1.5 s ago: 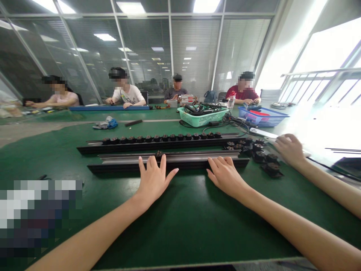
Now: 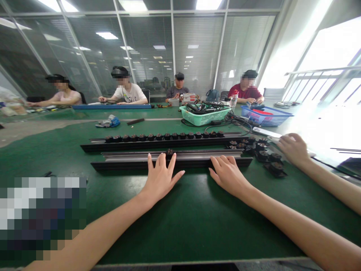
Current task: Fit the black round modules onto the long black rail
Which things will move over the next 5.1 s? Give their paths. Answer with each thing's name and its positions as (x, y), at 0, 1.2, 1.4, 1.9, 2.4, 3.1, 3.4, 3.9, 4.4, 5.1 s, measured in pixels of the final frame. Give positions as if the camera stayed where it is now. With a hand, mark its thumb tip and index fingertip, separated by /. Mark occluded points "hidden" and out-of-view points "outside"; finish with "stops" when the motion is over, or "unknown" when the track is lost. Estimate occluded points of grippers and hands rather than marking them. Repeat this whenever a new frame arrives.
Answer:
black round module: (170, 154) (174, 153) (174, 154) (177, 154) (177, 154) (178, 153) (179, 153) (179, 153) (181, 153) (182, 154)
right hand: (211, 167)/(210, 163) (177, 154)/(175, 153) (176, 157)/(174, 155) (175, 156)/(176, 155) (175, 156)/(177, 155) (177, 155)/(179, 157) (178, 155)/(180, 157) (179, 156)/(181, 157) (180, 156)/(183, 157) (179, 156)/(182, 154)

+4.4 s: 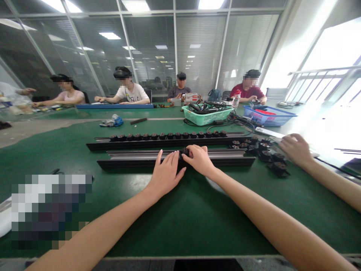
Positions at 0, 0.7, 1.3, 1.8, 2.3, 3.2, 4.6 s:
black round module: (184, 152) (186, 153) (188, 152) (189, 152) (190, 153) (193, 152) (197, 152)
right hand: (184, 154)/(186, 155) (183, 155)/(186, 153) (184, 154)/(187, 153) (185, 155)/(188, 153) (186, 154)/(189, 154) (190, 154)/(193, 153) (194, 153)/(195, 153)

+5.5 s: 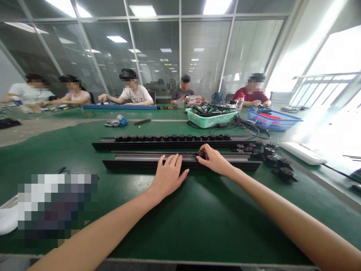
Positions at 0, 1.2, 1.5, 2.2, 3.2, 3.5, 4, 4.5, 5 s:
black round module: (202, 154) (208, 154) (208, 154) (210, 154) (212, 154) (212, 154) stops
right hand: (198, 157)/(200, 154) (204, 156)/(206, 154) (205, 157)/(206, 155) (206, 156)/(208, 156) (208, 156)/(211, 155) (209, 156)/(212, 155) (210, 156)/(213, 155) stops

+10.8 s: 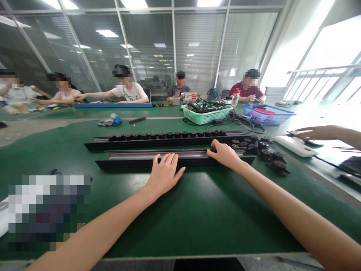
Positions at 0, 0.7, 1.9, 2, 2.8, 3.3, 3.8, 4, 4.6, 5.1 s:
black round module: (214, 150) (218, 150) (223, 150) (224, 150) (229, 150) (232, 148) (240, 147) (250, 146) (273, 144) (294, 166)
right hand: (208, 151)/(212, 150) (211, 151)/(214, 150) (214, 150)/(221, 151) (215, 150)/(222, 151) (222, 149)/(227, 151) (225, 149)/(230, 149) (234, 149)/(239, 148) (245, 150)/(249, 148) (267, 141)/(273, 144) (289, 160)/(298, 163)

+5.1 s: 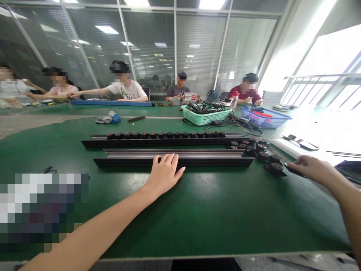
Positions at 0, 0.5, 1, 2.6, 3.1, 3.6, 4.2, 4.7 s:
black round module: (294, 169) (288, 177) (288, 177) (288, 177) (288, 177) (288, 177) hidden hidden
long black rail with silver channel: (176, 159) (176, 159) (178, 159) hidden hidden (73, 230) (41, 224) outside
left hand: (183, 166)/(180, 157) (183, 167)/(179, 157) (182, 167)/(178, 157) (196, 156)/(181, 169) unknown
right hand: (286, 163)/(296, 166) (297, 157)/(301, 163) (218, 166)/(216, 149) unknown

